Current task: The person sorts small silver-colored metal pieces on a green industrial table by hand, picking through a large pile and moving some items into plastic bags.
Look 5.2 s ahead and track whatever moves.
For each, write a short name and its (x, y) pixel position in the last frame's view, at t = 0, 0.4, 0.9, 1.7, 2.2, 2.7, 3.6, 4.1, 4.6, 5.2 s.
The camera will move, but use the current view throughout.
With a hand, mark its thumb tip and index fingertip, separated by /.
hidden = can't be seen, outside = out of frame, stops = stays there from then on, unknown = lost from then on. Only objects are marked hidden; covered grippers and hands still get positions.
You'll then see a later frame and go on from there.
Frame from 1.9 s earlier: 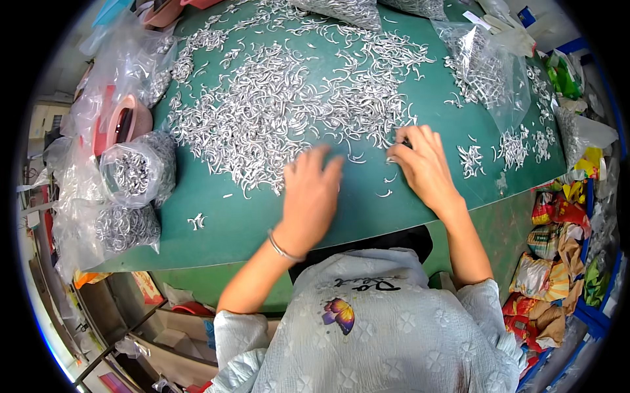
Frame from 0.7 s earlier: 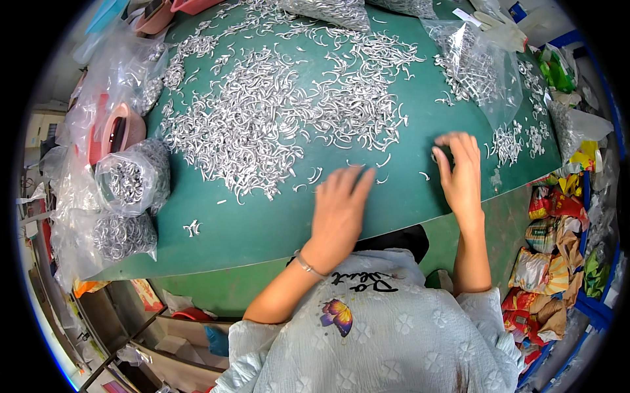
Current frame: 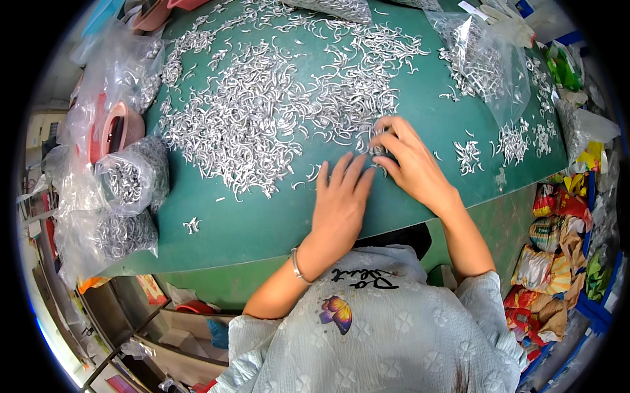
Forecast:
handful of small silver metal pieces: hidden hidden hidden hidden (355, 191) (349, 192) (356, 196) (362, 196) (354, 203) (347, 208)
left hand: (359, 191)/(369, 169) (351, 196)/(358, 174) (324, 189)/(329, 172) (371, 191)/(371, 177) (358, 199)/(357, 178) (349, 201)/(350, 181) (359, 202)/(362, 188) (362, 210)/(371, 197) (350, 213)/(365, 200) (346, 220)/(361, 207)
right hand: (378, 155)/(376, 138) (432, 116)/(433, 108) (379, 164)/(383, 157) (442, 145)/(446, 144) (404, 165)/(407, 148) (458, 154)/(463, 152) (376, 196)/(375, 184) (426, 175)/(431, 172) (423, 145)/(437, 123) (412, 112)/(411, 96)

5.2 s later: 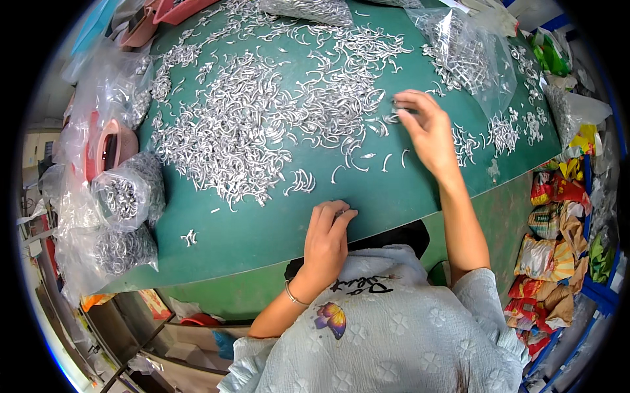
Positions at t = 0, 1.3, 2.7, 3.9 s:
left hand: (340, 224)/(354, 210) (343, 223)/(354, 209) (363, 207)/(359, 185) (355, 213)/(360, 201)
right hand: (398, 112)/(395, 96) (453, 147)/(456, 138) (377, 199)/(376, 192) (415, 129)/(416, 126)

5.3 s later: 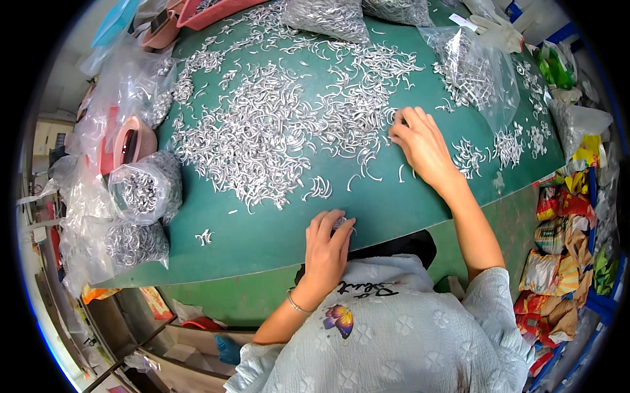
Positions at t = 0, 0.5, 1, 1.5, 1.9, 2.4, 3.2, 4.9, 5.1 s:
handful of small silver metal pieces: (341, 224) (339, 225) (341, 225) (343, 222) (350, 221) (355, 218) (345, 222) (362, 223) (355, 224)
left hand: (348, 234)/(352, 219) (348, 233)/(351, 220) (343, 236)/(350, 223) (346, 234)/(351, 219) (353, 228)/(350, 206) (363, 232)/(351, 201) (357, 233)/(355, 215) (369, 231)/(375, 218) (368, 233)/(371, 220)
right hand: (398, 140)/(397, 137) (415, 132)/(417, 123) (429, 85)/(432, 77) (391, 146)/(394, 142) (376, 185)/(376, 181) (376, 181)/(371, 171) (397, 150)/(402, 143) (448, 154)/(453, 152) (403, 174)/(402, 158)

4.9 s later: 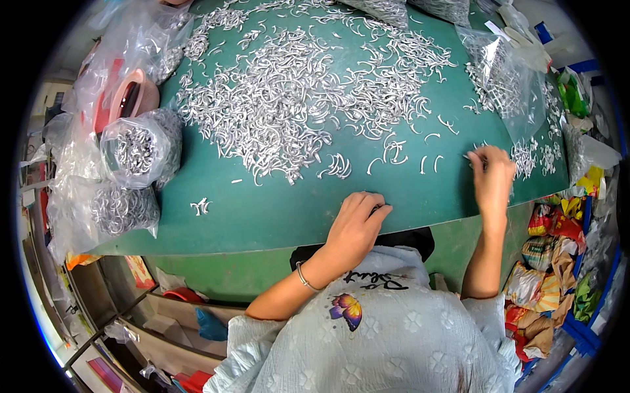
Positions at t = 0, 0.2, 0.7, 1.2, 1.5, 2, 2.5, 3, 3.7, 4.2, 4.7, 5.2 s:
handful of small silver metal pieces: (374, 209) (367, 210) (350, 210) (331, 211) (337, 204) (328, 208) (325, 208) (316, 208) (296, 206) (303, 212) (299, 210) (296, 209)
left hand: (380, 219)/(390, 207) (378, 220)/(385, 208) (349, 222)/(352, 212) (345, 218)/(327, 195) (352, 219)/(347, 197) (350, 218)/(338, 193) (335, 217)/(335, 208) (329, 220)/(323, 207) (308, 212)/(303, 204) (316, 214)/(305, 199) (314, 214)/(311, 204) (304, 221)/(309, 202)
right hand: (468, 155)/(473, 155) (424, 166)/(427, 150) (351, 167)/(349, 155) (348, 184)/(350, 178) (331, 167)/(333, 160) (334, 176)/(336, 170) (437, 165)/(441, 162) (339, 159)/(342, 153) (327, 153)/(327, 146) (327, 193)/(327, 187) (336, 177)/(341, 174) (468, 170)/(475, 171)

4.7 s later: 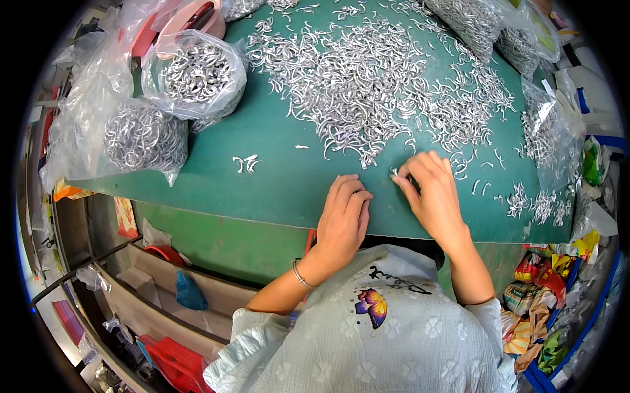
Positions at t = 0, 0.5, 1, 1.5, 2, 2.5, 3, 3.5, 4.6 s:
handful of small silver metal pieces: (354, 197) (351, 194) (330, 184) (332, 183) (334, 181) (334, 185) (327, 181) (323, 183) hidden
left hand: (365, 204)/(370, 194) (353, 208)/(368, 192) (339, 195)/(342, 185) (336, 188)/(337, 176) (340, 197)/(338, 171) (343, 196)/(347, 187) (335, 193)/(342, 181) (334, 194)/(338, 185) (355, 175)/(359, 163)
right hand: (399, 174)/(406, 173) (502, 203)/(508, 205) (407, 165)/(413, 159) (419, 170)/(424, 161) (379, 183)/(382, 179) (421, 168)/(429, 165) (468, 171)/(476, 166) (456, 165)/(461, 155) (403, 149)/(405, 144)

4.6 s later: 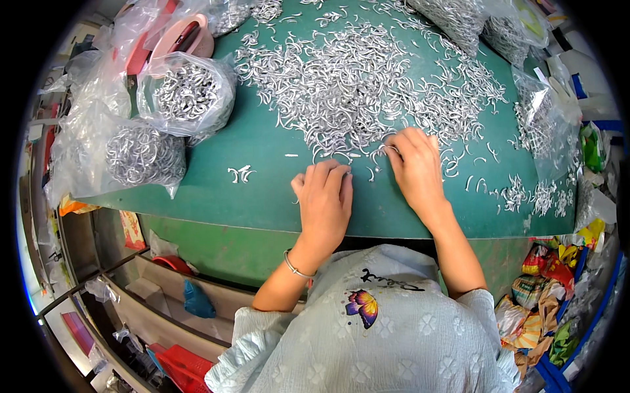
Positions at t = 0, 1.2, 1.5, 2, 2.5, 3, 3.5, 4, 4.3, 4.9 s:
left hand: (345, 179)/(348, 168) (432, 194)/(444, 176) (422, 186)/(433, 171) (458, 201)/(472, 187) (436, 194)/(448, 181) (470, 202)/(481, 192) (472, 198)/(479, 199) (414, 205)/(422, 203) (311, 189)/(321, 181) (283, 185)/(293, 170)
right hand: (391, 150)/(392, 145) (466, 185)/(474, 175) (484, 198)/(492, 191) (477, 199)/(486, 191) (474, 194)/(481, 188) (498, 207)/(503, 204) (473, 218)/(480, 214) (497, 205)/(503, 205) (493, 198)/(498, 195) (482, 201)/(484, 198)

